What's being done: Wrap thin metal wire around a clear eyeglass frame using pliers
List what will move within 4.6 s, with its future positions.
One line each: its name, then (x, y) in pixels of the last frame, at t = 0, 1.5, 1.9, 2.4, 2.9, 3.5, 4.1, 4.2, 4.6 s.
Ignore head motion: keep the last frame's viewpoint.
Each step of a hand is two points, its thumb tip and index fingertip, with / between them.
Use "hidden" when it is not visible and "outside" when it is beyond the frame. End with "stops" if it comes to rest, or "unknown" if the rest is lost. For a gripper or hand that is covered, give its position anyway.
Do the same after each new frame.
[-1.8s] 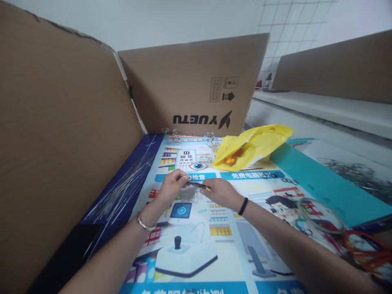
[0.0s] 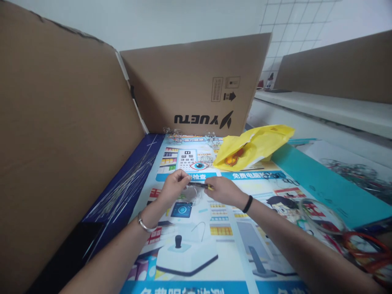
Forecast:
yellow-handled pliers: (206, 186) (207, 185) (215, 185) (212, 186) (213, 182) (205, 180) (208, 177) stops
bent silver wire frame: (190, 193) (190, 192) (189, 190) (189, 191) (189, 190) (194, 190) (198, 189) stops
right hand: (207, 190)/(208, 190) (206, 188)/(208, 188) (214, 189)/(215, 189) (212, 190)/(215, 190) (212, 187)/(214, 185) (200, 185)/(201, 186) (207, 182)/(205, 179) (207, 183)/(204, 178) (207, 184)/(202, 181)

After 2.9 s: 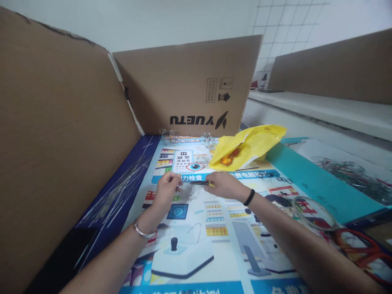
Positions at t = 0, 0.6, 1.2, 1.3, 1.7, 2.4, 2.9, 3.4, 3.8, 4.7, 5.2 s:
yellow-handled pliers: (208, 183) (200, 180) (203, 178) (203, 178) (204, 179) (200, 181) stops
bent silver wire frame: (184, 191) (189, 191) (194, 190) (194, 190) (194, 192) (194, 192) (193, 190) (193, 191) (193, 192) (187, 190) (187, 191)
left hand: (182, 176)/(179, 180) (183, 177)/(182, 181) (189, 180)/(187, 180) (188, 179)/(188, 181) (188, 177)/(187, 184) (189, 178)/(186, 183) (188, 178)/(187, 181) (188, 181)/(188, 182) (189, 180)/(189, 185) (180, 176)/(182, 177) (179, 175)/(181, 177)
right hand: (207, 187)/(210, 186) (195, 186)/(197, 187) (203, 183)/(200, 180) (203, 184)/(199, 179) (203, 185)/(197, 182) (199, 184)/(197, 187) (197, 183)/(198, 187) (196, 185)/(197, 184) (197, 188)/(197, 187) (200, 186)/(202, 181) (200, 186)/(204, 182)

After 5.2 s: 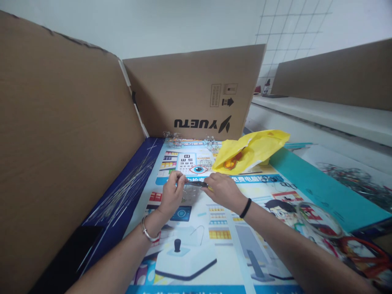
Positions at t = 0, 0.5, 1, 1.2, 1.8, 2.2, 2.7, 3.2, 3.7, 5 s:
right hand: (203, 188)/(207, 185) (202, 191)/(205, 190) (204, 188)/(206, 184) (204, 187)/(207, 184) (203, 188)/(207, 185) (203, 189)/(206, 187) (202, 188)/(205, 187) (202, 193)/(206, 195) (202, 194)/(208, 197) (204, 197)/(203, 193)

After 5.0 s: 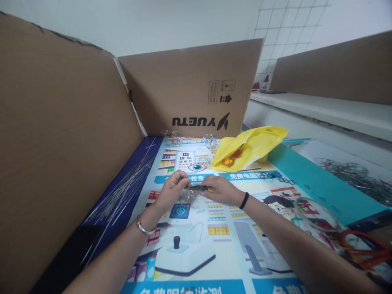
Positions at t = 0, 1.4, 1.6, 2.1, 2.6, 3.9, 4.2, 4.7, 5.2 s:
bent silver wire frame: (188, 195) (187, 188) (188, 189) (188, 191) (187, 189) (183, 183) (182, 186) (184, 188) (186, 188)
left hand: (188, 179)/(189, 182) (184, 174)/(184, 177) (185, 175)/(185, 178) (187, 177)/(188, 181) (185, 177)/(185, 179) (182, 171)/(182, 175) (181, 171)/(178, 175) (181, 174)/(180, 177) (183, 178)/(182, 181)
right hand: (202, 194)/(201, 191) (202, 189)/(207, 189) (201, 190)/(206, 190) (201, 193)/(202, 192) (201, 189)/(203, 188) (201, 188)/(202, 188) stops

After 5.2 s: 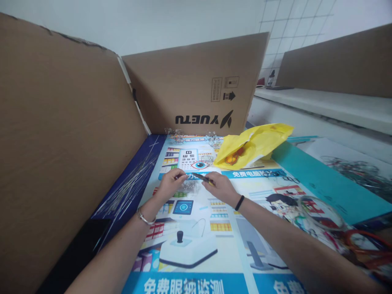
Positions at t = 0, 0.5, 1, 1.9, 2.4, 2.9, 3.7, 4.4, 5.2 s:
yellow-handled pliers: (208, 180) (197, 182) (199, 182) (211, 177) (212, 180) (227, 179) stops
left hand: (186, 176)/(186, 179) (188, 177)/(188, 179) (189, 176)/(188, 179) (185, 174)/(184, 177) (186, 175)/(185, 178) (187, 175)/(187, 178) (183, 189)/(185, 189) (185, 186)/(181, 192) (186, 188)/(182, 195)
right hand: (204, 182)/(205, 182) (201, 181)/(203, 183) (202, 179)/(206, 181) (208, 182)/(214, 177) (206, 182)/(205, 178) (192, 179)/(190, 180) (193, 176)/(195, 177) stops

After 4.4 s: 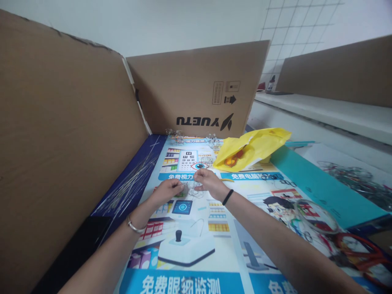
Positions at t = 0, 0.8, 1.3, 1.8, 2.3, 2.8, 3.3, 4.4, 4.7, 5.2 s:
left hand: (185, 186)/(181, 192) (185, 188)/(181, 195) (186, 187)/(182, 194) (187, 189)/(182, 195) (185, 189)/(179, 197) (181, 191)/(176, 198) (179, 194)/(177, 197) (176, 191)/(181, 182) (176, 191)/(181, 182) (182, 190)/(183, 183)

